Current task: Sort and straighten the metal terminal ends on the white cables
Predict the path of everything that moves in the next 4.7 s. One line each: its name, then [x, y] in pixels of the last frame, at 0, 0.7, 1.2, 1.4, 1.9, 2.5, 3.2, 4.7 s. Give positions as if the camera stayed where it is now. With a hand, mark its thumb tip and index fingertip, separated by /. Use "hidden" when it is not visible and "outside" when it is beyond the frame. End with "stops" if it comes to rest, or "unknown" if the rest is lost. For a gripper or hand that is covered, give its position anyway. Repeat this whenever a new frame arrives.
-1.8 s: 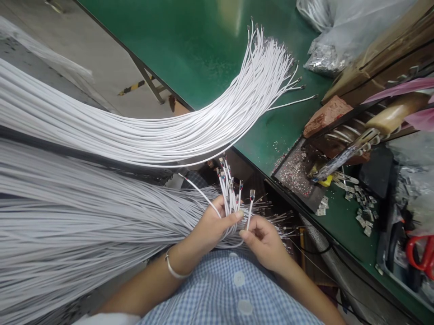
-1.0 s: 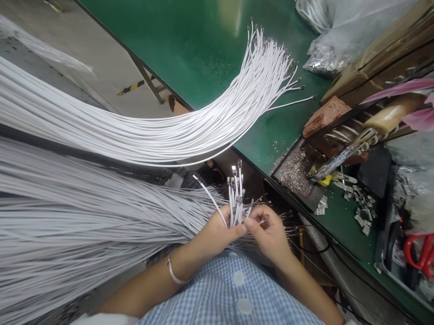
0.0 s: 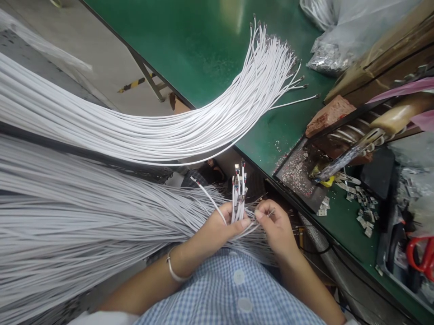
bunch of white cables with metal terminals: [238, 199] [231, 194] [228, 192] [228, 192] [237, 199] [243, 204] [246, 210] [253, 222]
left hand: [250, 221]/[246, 218] [239, 202]/[239, 205] [241, 204]/[238, 206] [242, 204]/[239, 205] [244, 212]/[241, 223] [250, 221]/[246, 224] [250, 225]/[249, 231] [259, 235]/[264, 236]
right hand: [256, 212]/[259, 220] [238, 224]/[232, 213] [251, 220]/[251, 220] [260, 219]/[261, 219] [260, 221]/[261, 220] [264, 212]/[261, 222] [263, 213]/[265, 222] [265, 212]/[269, 220]

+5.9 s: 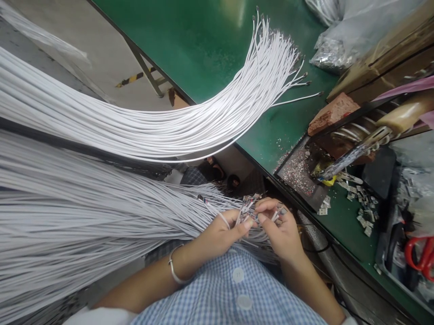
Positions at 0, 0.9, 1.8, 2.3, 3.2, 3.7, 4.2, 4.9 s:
left hand: [251, 224]/[251, 230] [253, 226]/[255, 231] [251, 225]/[248, 225] [252, 226]/[250, 227] [253, 223]/[256, 237] [253, 225]/[250, 247] [253, 228]/[260, 253] [250, 228]/[258, 241]
right hand: [260, 215]/[258, 214] [258, 218]/[259, 222] [258, 220]/[258, 218] [257, 216]/[253, 215] [257, 217]/[254, 221] [253, 221]/[258, 227] [258, 220]/[265, 230] [267, 211]/[261, 210]

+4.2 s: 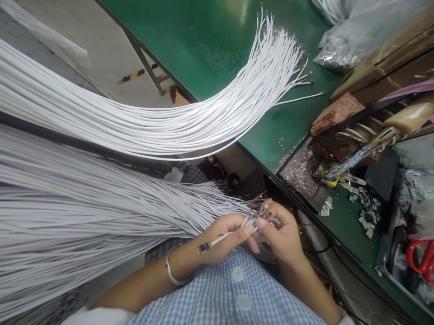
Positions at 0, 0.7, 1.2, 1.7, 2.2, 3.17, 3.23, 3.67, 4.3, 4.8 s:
bunch of white cables with metal terminals: [251, 222] [251, 222] [249, 219] [268, 198] [282, 188] [284, 182] [283, 182] [276, 195] [260, 266] [271, 296]
left hand: [254, 227]/[260, 252] [251, 228]/[259, 240] [249, 221]/[256, 230] [269, 201]/[264, 221] [286, 191]/[279, 209] [293, 186]/[286, 203] [292, 186]/[285, 204] [282, 200]/[278, 218] [271, 276]/[274, 285] [267, 300]/[260, 299]
right hand: [259, 220]/[266, 229] [268, 211]/[263, 210] [270, 216]/[267, 227] [380, 245]/[346, 245] [313, 204]/[311, 199] [311, 202]/[317, 202] [310, 203]/[316, 203] [306, 216]/[312, 214] [270, 271]/[266, 271] [280, 284]/[277, 283]

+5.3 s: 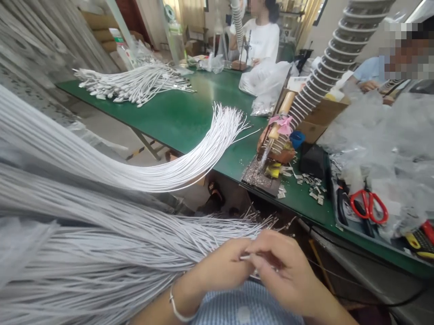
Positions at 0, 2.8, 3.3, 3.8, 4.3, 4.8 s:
bunch of white cables with metal terminals: [247, 257] hidden hidden [155, 275] [173, 292] [152, 260]

